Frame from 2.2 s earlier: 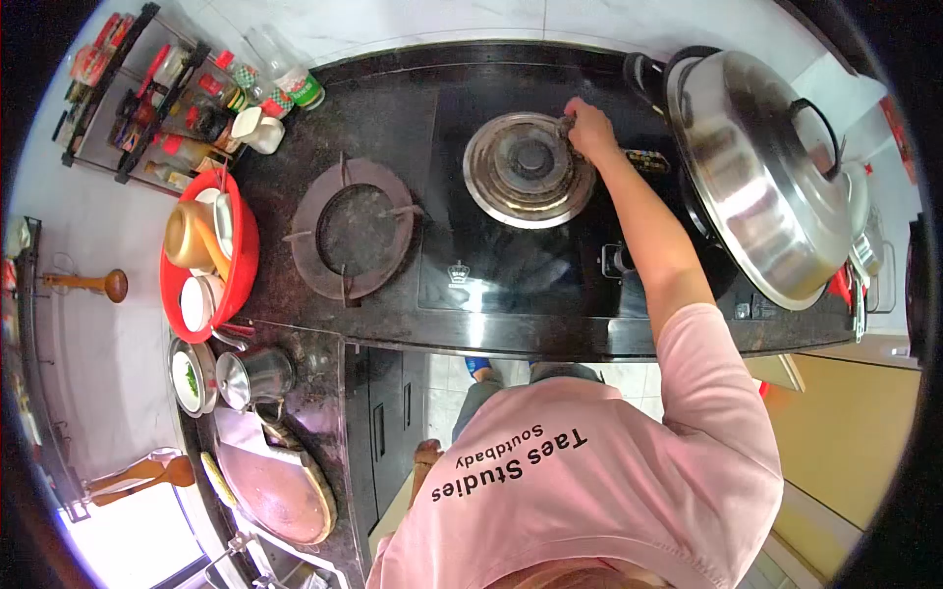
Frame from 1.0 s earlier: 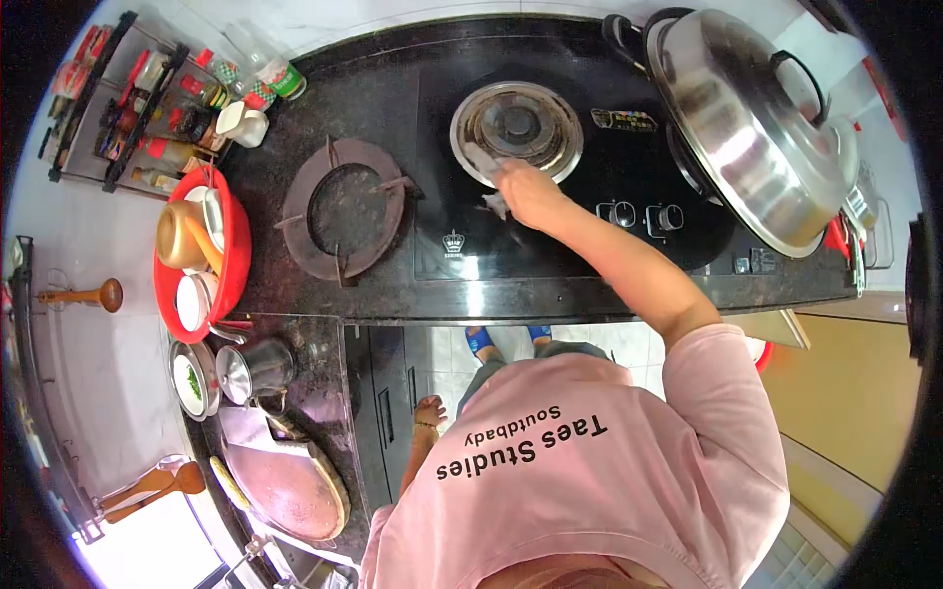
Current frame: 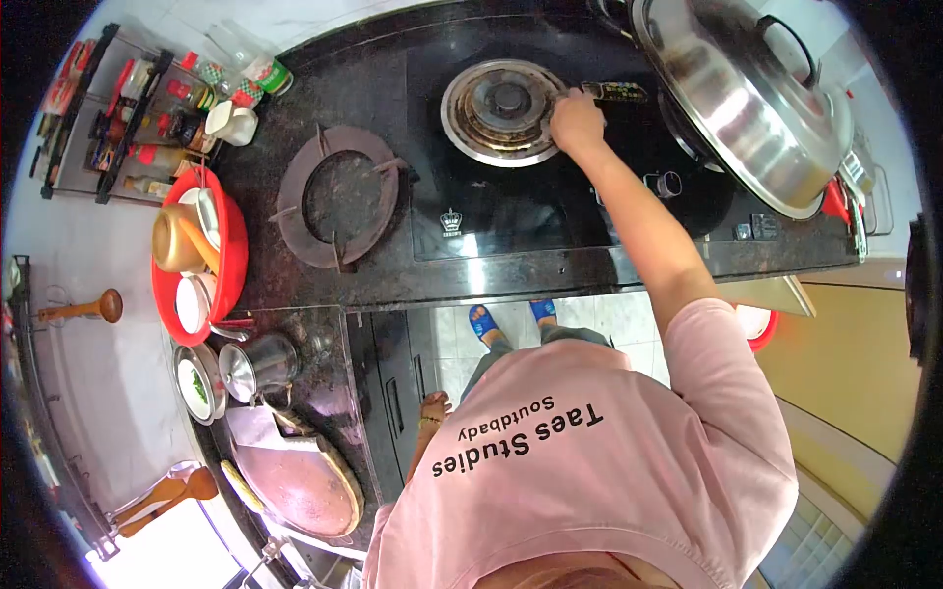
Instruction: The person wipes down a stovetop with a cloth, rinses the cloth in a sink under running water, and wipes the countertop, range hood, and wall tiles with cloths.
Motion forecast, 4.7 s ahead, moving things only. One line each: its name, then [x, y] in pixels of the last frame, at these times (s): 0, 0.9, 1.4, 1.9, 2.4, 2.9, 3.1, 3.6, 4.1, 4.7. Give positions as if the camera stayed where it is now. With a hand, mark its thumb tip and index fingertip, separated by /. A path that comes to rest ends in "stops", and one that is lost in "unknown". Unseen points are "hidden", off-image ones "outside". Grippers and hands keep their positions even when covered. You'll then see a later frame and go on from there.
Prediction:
gray cleaning cloth: [561, 102] [469, 202] [600, 101] [584, 148] [561, 207] [643, 190] [633, 195] [455, 209] [424, 171] [529, 174]
left hand: [443, 395]/[444, 392] [430, 385]/[432, 382] [429, 387]/[431, 384] [430, 383]/[432, 380] [430, 378]/[431, 375] [426, 377]/[428, 374] [428, 379]/[429, 376] [439, 394]/[440, 389] [451, 411]/[451, 409] [439, 401]/[440, 398]
right hand: [558, 114]/[564, 108] [481, 211]/[470, 198] [598, 118]/[606, 117] [558, 214]/[564, 208] [564, 227]/[566, 218] [649, 193]/[652, 190] [641, 202]/[639, 186] [467, 224]/[472, 213] [436, 174]/[425, 167] [544, 170]/[529, 154]

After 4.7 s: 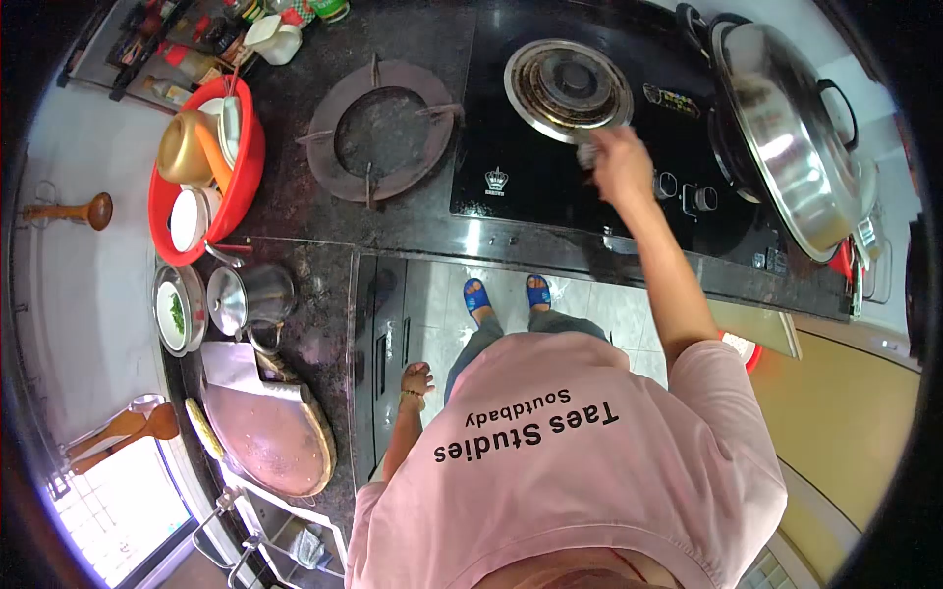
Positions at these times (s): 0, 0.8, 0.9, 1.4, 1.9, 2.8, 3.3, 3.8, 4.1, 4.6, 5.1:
gray cleaning cloth: [588, 153] [572, 63] [570, 54] [560, 15] [622, 80] [466, 95] [502, 170] [459, 278] [409, 418] [364, 588] [304, 588]
left hand: [425, 368]/[426, 365] [429, 358]/[431, 354] [427, 357]/[428, 353] [431, 394]/[435, 394] [423, 381]/[430, 382] [434, 382]/[442, 379] [449, 390]/[452, 386] [490, 437]/[491, 436] [508, 459]/[506, 459] [529, 519]/[531, 514] [534, 526]/[536, 523]
right hand: [603, 153]/[591, 134] [507, 99]/[511, 98] [500, 80]/[503, 81] [566, 11]/[572, 12] [622, 63]/[626, 67] [478, 96]/[475, 94] [513, 175]/[496, 165] [465, 259]/[431, 251] [412, 412]/[381, 405] outside [295, 588]/[292, 587]

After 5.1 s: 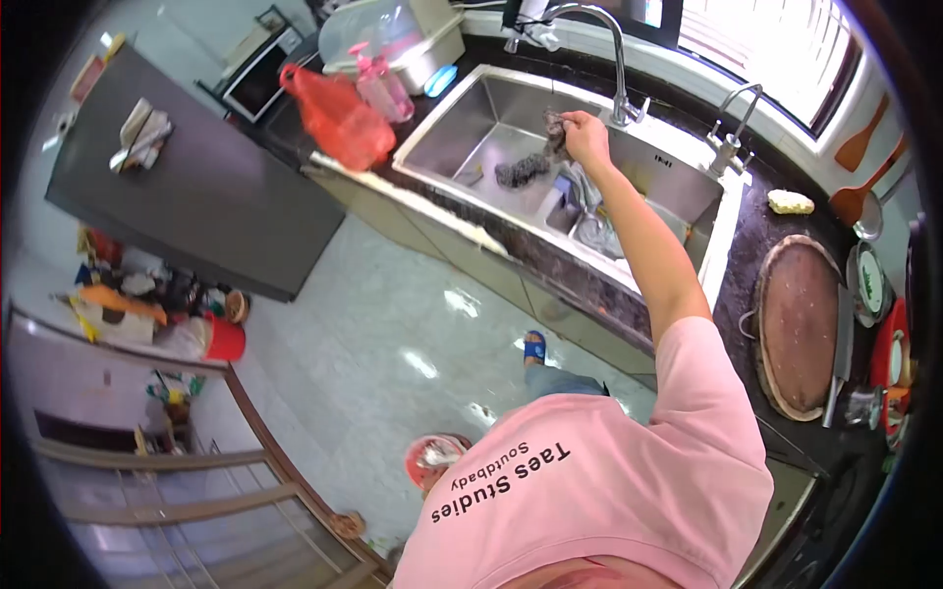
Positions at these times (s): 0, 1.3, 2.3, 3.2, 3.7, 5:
gray cleaning cloth: [554, 135] [481, 115] [483, 100] [492, 90] [502, 106] [498, 93]
left hand: [448, 461]/[449, 462] [377, 311]/[379, 309] [363, 248]/[366, 255] [478, 95]/[481, 92] [500, 79]/[505, 82] [478, 81]/[488, 88]
right hand: [568, 123]/[565, 116] [495, 97]/[494, 101] [492, 85]/[494, 82] [509, 79]/[515, 75] [514, 80]/[517, 81] [505, 77]/[507, 82]

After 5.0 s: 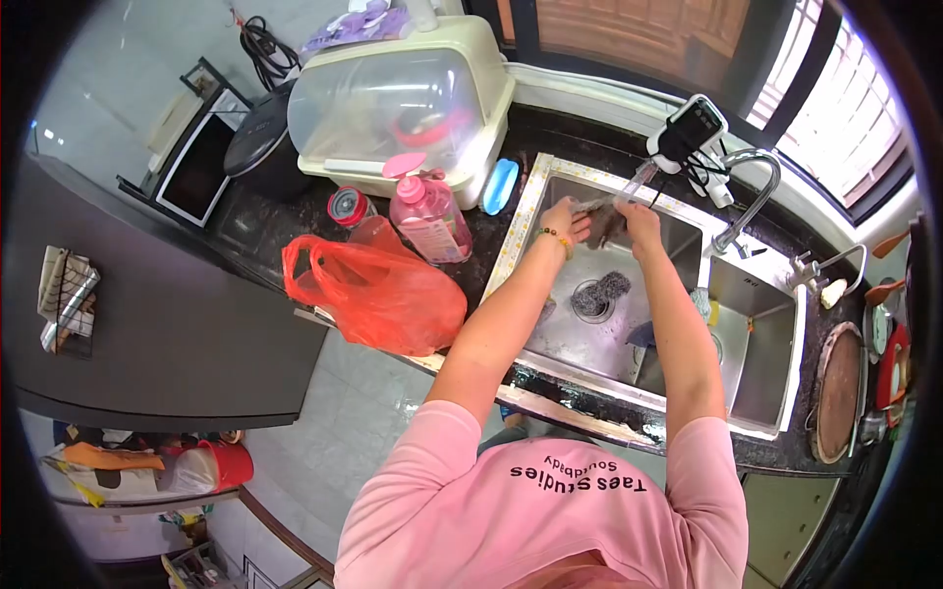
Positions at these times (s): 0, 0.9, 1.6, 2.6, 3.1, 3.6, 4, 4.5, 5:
gray cleaning cloth: [601, 221] [609, 232] [604, 221] [592, 264] [573, 245] [552, 254] [539, 243] [479, 238] [461, 234]
left hand: [567, 198]/[572, 201] [602, 205]/[607, 210] [607, 216]/[614, 218] [557, 240]/[551, 252] [569, 250]/[571, 240] [531, 248]/[539, 260] [518, 240]/[516, 212] [434, 199]/[443, 179] [413, 208]/[423, 185]
right hand: [618, 204]/[617, 209] [610, 231]/[607, 222] [615, 204]/[604, 205] [599, 228]/[598, 245] [571, 198]/[565, 197] [544, 204]/[528, 189] [549, 194]/[543, 174] [369, 172]/[377, 159] [376, 178]/[379, 156]

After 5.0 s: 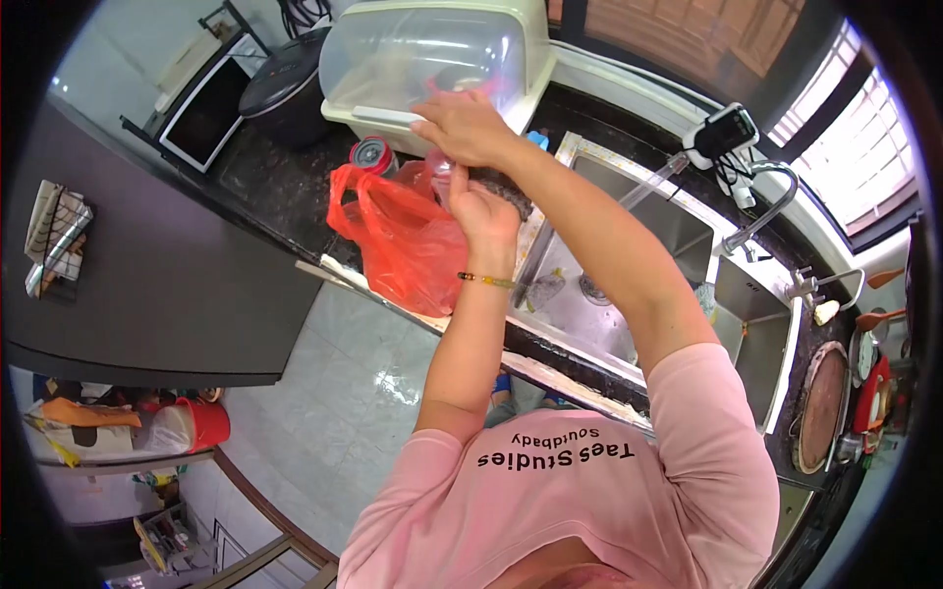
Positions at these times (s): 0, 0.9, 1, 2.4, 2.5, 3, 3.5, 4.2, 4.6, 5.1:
gray cleaning cloth: [504, 191] [613, 245] [610, 237] [561, 247] [582, 254] [566, 249] [580, 257] [601, 210] [583, 238] [558, 257]
left hand: [459, 159]/[471, 138] [594, 224]/[601, 220] [587, 225]/[586, 219] [565, 288]/[576, 272] [563, 292]/[574, 275] [560, 294]/[572, 276] [553, 300]/[569, 281] [563, 267]/[558, 252] [561, 286]/[568, 275] [551, 294]/[563, 276]
right hand: [424, 123]/[426, 104] [640, 225]/[636, 223] [637, 219]/[634, 216] [583, 246]/[582, 239] [591, 243]/[591, 238] [572, 256]/[575, 251] [582, 239]/[582, 235] [604, 208]/[602, 208] [599, 234]/[602, 229] [573, 263]/[570, 259]

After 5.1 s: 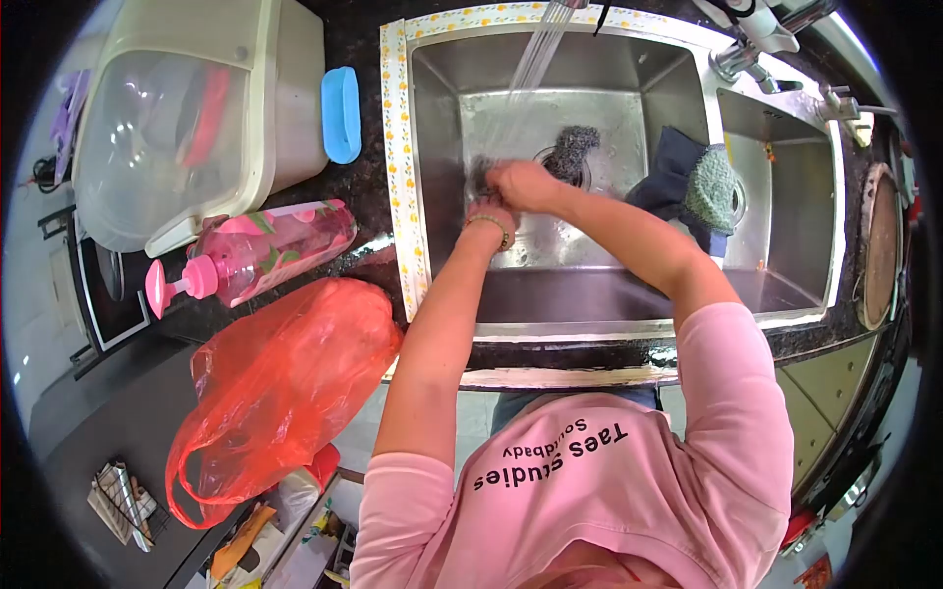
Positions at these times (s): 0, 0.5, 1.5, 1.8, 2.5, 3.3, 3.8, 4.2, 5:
gray cleaning cloth: [483, 178] [514, 161] [515, 154] [506, 156] [500, 139] [486, 162] [511, 159] [509, 157] [500, 143]
left hand: [499, 231]/[505, 193] [496, 241]/[512, 196] [502, 245]/[516, 195] [501, 241]/[514, 194] [503, 195]/[502, 168] [503, 240]/[514, 201] [505, 239]/[514, 198] [503, 244]/[514, 202] [501, 216]/[493, 190]
right hand: [506, 178]/[500, 172] [511, 127]/[510, 122] [521, 132]/[518, 126] [518, 149]/[514, 140] [520, 135]/[526, 131] [501, 170]/[496, 165] [531, 123]/[527, 115] [509, 141]/[507, 137] [495, 101]/[494, 93]

